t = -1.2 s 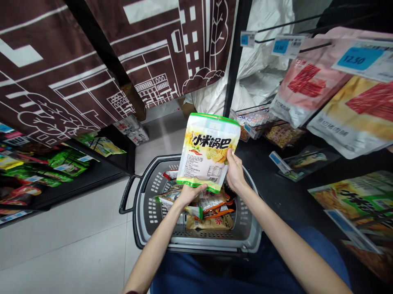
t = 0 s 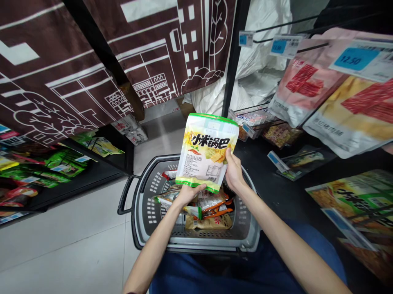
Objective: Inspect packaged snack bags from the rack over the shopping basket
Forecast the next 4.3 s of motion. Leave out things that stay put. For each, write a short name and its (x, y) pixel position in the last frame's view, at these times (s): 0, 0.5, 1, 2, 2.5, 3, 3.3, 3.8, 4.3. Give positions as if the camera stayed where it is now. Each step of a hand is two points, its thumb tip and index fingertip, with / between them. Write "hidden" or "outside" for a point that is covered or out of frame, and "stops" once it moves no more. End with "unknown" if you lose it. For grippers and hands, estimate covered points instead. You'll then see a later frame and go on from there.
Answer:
green and yellow millet crisp bag: (207, 152) (207, 152) (207, 152) (206, 152) (206, 152) (211, 158) (213, 154) (215, 152) (216, 151)
left hand: (206, 185)/(203, 176) (206, 185)/(203, 176) (205, 185)/(204, 177) (206, 185)/(204, 177) (208, 184)/(204, 175) (201, 185)/(202, 170) (195, 181)/(203, 169) (204, 187)/(211, 183) (204, 187)/(211, 183)
right hand: (230, 148)/(218, 150) (230, 148)/(218, 149) (229, 147)/(218, 149) (227, 148)/(218, 148) (227, 148)/(218, 149) (220, 154)/(213, 148) (220, 153)/(209, 151) (228, 151)/(210, 154) (227, 153)/(208, 154)

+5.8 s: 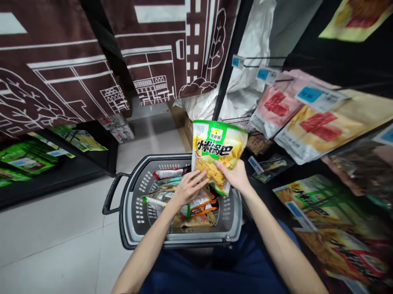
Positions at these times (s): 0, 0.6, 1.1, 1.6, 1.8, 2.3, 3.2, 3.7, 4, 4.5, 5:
green and yellow millet crisp bag: (216, 155) (274, 201) (284, 226) (288, 228) (287, 228) (280, 219) (280, 221) (281, 222) (277, 222) stops
left hand: (199, 187)/(208, 181) (203, 193)/(208, 192) (204, 194)/(209, 194) (202, 194)/(208, 194) (201, 194)/(209, 193) (201, 193)/(207, 191) (201, 194)/(206, 191) (200, 194)/(204, 192) (199, 193)/(203, 190) stops
right hand: (216, 163)/(217, 158) (276, 214)/(275, 207) (283, 239)/(286, 242) (287, 239)/(289, 242) (284, 240)/(286, 241) (282, 232)/(282, 229) (282, 233)/(281, 228) (283, 232)/(281, 228) (292, 232)/(280, 228) (290, 232)/(278, 229) (294, 231)/(280, 229)

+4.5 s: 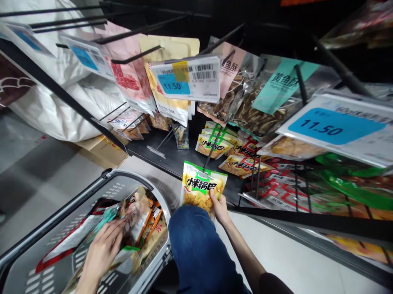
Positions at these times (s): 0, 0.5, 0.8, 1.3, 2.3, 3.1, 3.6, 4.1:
green and yellow millet crisp bag: (202, 188) (203, 186) (208, 164) (209, 158) (209, 158) (209, 158) (209, 158) hidden
green and yellow millet crisp bag: outside outside outside outside outside (116, 290) (116, 258) (72, 242)
left hand: (123, 234)/(127, 224) (122, 233)/(127, 224) (121, 234)/(128, 225) (109, 233)/(113, 224) (105, 235)/(110, 229) (85, 251)/(94, 238) (86, 274)/(82, 266) outside
right hand: (210, 191)/(206, 191) (212, 187)/(208, 189) (215, 163)/(211, 164) (208, 171)/(214, 170) (136, 259)/(140, 246) (117, 286)/(118, 273) (90, 251)/(92, 241) (62, 246)/(71, 238)

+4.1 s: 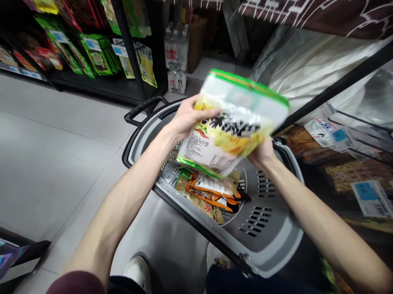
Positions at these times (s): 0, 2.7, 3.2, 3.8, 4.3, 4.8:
green and yellow millet crisp bag: (230, 127) (228, 114) stops
left hand: (222, 110)/(217, 101) (189, 83)/(196, 94) stops
right hand: (256, 120)/(235, 124) (224, 152)/(228, 142) stops

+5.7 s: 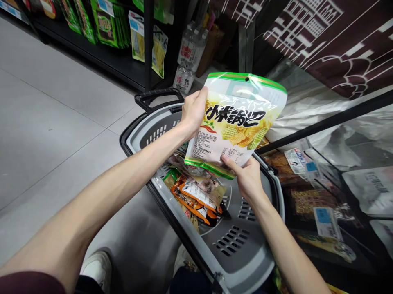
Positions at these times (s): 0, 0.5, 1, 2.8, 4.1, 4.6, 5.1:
green and yellow millet crisp bag: (233, 124) (233, 124) (232, 124) (251, 110) (245, 119) stops
right hand: (224, 158)/(227, 151) (223, 159)/(226, 151) (224, 158)/(227, 152) (235, 153)/(229, 146) (228, 155)/(227, 149) stops

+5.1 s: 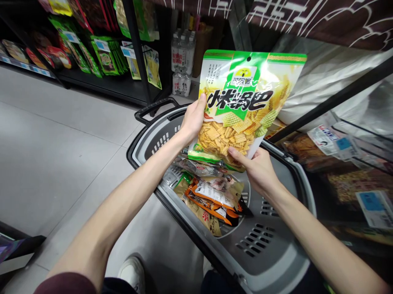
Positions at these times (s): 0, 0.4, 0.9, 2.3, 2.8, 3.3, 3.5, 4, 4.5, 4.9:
green and yellow millet crisp bag: (241, 109) (242, 109) (241, 109) (236, 114) (234, 131) (250, 130) (244, 119) (241, 125) (244, 121) (245, 119)
right hand: (229, 150)/(230, 143) (230, 150)/(229, 144) (230, 150)/(230, 143) (262, 136)/(230, 141) (227, 158)/(214, 152) (264, 138)/(247, 137) (256, 135)/(250, 129) (246, 140)/(242, 135) (251, 138)/(246, 132) (252, 137)/(248, 132)

